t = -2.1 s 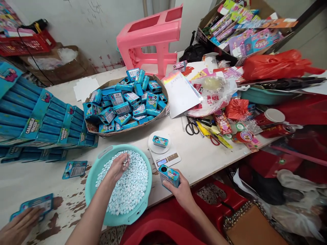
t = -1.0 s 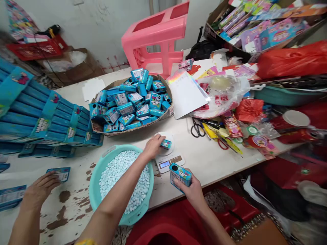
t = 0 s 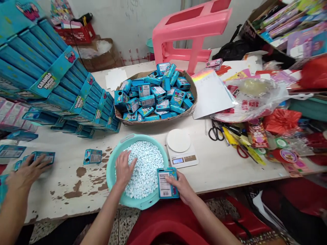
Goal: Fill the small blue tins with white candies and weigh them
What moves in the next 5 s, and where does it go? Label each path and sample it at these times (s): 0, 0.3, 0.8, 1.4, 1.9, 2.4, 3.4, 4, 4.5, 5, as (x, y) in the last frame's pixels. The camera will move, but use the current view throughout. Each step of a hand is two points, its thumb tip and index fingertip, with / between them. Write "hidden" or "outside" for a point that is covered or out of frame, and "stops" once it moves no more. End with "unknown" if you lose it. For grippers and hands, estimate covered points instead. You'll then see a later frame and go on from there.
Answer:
small blue candy tin: (168, 183) (167, 177) (174, 169) (180, 174) (195, 179) (182, 167) (151, 160) (151, 156) (150, 158) (154, 155)
teal plastic basin of white candies: (138, 171) (139, 170) (147, 159) (143, 159) stops
white digital scale: (181, 148) (181, 148) (181, 148) (183, 145) (189, 146) stops
left hand: (130, 157)/(125, 150) (118, 149)/(113, 149) (127, 139)/(122, 139) (178, 130)/(173, 129) (174, 128)/(173, 129) (157, 154)/(156, 154) (140, 139)/(141, 144) (140, 138)/(141, 142) (141, 139)/(143, 140) (149, 139)/(148, 137)
right hand: (167, 175)/(166, 170) (165, 172)/(165, 167) (173, 162)/(172, 159) (184, 168)/(177, 169) (197, 174)/(193, 173) (177, 170)/(181, 162) (147, 165)/(148, 155) (148, 161)/(148, 152) (147, 161)/(147, 152) (150, 162)/(153, 152)

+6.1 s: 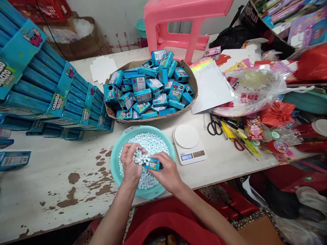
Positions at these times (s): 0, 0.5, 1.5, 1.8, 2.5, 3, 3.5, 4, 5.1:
small blue candy tin: (152, 164) (153, 163) (155, 161) (157, 159) (194, 132) stops
small blue candy tin: hidden hidden hidden hidden (165, 98) (172, 118) (174, 179) (170, 166) (154, 160)
left hand: (136, 144)/(136, 147) (139, 142)/(142, 149) (143, 140)/(149, 148) (147, 138)/(150, 148) (172, 101)/(178, 98) (168, 128)/(163, 119) (144, 152)/(139, 147) (147, 148)/(146, 149) (139, 141)/(141, 146)
right hand: (150, 167)/(149, 157) (152, 167)/(152, 157) (156, 166)/(156, 155) (157, 164)/(158, 153) (196, 133)/(200, 127) (200, 146)/(204, 137) (172, 187)/(175, 173) (167, 171)/(171, 161) (148, 167)/(152, 157)

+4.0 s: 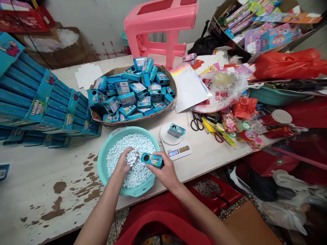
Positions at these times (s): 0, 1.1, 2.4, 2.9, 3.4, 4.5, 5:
small blue candy tin: (152, 161) (138, 157) (141, 160) (143, 158) (156, 157) (141, 161) (141, 158)
left hand: (134, 148)/(134, 149) (121, 139)/(123, 144) (128, 138)/(132, 143) (119, 137)/(125, 138) (146, 149)/(142, 153) (126, 137)/(128, 146) (130, 137)/(131, 146)
right hand: (149, 165)/(154, 156) (133, 164)/(136, 154) (136, 163)/(138, 155) (139, 164)/(143, 153) (152, 162)/(156, 152) (137, 165)/(140, 155) (138, 164)/(140, 154)

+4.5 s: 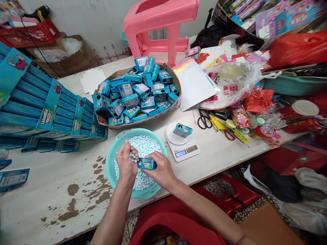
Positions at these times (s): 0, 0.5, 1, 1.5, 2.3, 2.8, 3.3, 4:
small blue candy tin: (147, 164) (146, 160) (155, 159) (217, 161) (225, 159) (216, 162) (216, 161) (217, 158)
left hand: (129, 140)/(132, 150) (134, 140)/(135, 149) (125, 143)/(128, 148) (178, 104)/(178, 113) (158, 113)/(158, 122) (147, 143)/(145, 151) (159, 143)/(158, 145) (176, 131)/(175, 132)
right hand: (143, 168)/(145, 158) (144, 166)/(145, 156) (151, 168)/(155, 155) (214, 163)/(216, 156) (222, 159)/(224, 155) (213, 162)/(216, 157) (214, 161)/(217, 156) (214, 158)/(216, 154)

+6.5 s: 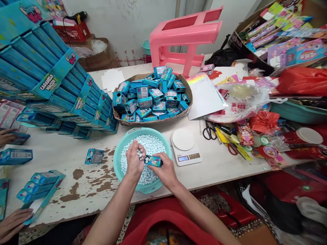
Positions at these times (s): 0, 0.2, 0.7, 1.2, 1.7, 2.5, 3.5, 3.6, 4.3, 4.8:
small blue candy tin: (153, 161) (154, 160) (190, 138) stops
small blue candy tin: hidden hidden (164, 109) (164, 109) (176, 110) (180, 154) (192, 193) (185, 189) (151, 157) (151, 157)
left hand: (136, 140)/(139, 148) (134, 139)/(138, 147) (161, 114)/(162, 107) (167, 111)/(169, 109) (178, 106)/(172, 110) (150, 152)/(147, 141) (144, 147)/(144, 149) (144, 146)/(144, 148) (139, 140)/(140, 139) (139, 135)/(141, 144)
right hand: (150, 165)/(152, 157) (153, 165)/(156, 156) (191, 138)/(194, 134) (195, 137)/(204, 130) (196, 148)/(198, 142) (177, 155)/(177, 147) (210, 182)/(183, 171) (193, 176)/(181, 166) (148, 160)/(151, 153) (147, 161)/(150, 153)

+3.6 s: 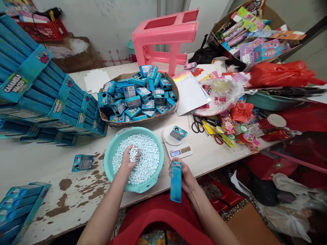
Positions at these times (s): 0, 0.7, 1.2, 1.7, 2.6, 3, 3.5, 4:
small blue candy tin: (176, 181) (142, 156) (142, 155) (142, 154) (154, 157) (157, 153) (141, 158) (142, 156)
left hand: (135, 146)/(136, 148) (128, 140)/(129, 139) (127, 134)/(130, 144) (128, 136)/(134, 141) (144, 137)/(145, 138) (145, 151)/(143, 153) (127, 140)/(129, 141) (133, 137)/(133, 140)
right hand: (183, 168)/(172, 161) (140, 159)/(142, 152) (138, 160)/(141, 152) (139, 159)/(141, 151) (151, 163)/(156, 154) (154, 158)/(159, 150) (138, 161)/(141, 153) (139, 160)/(142, 152)

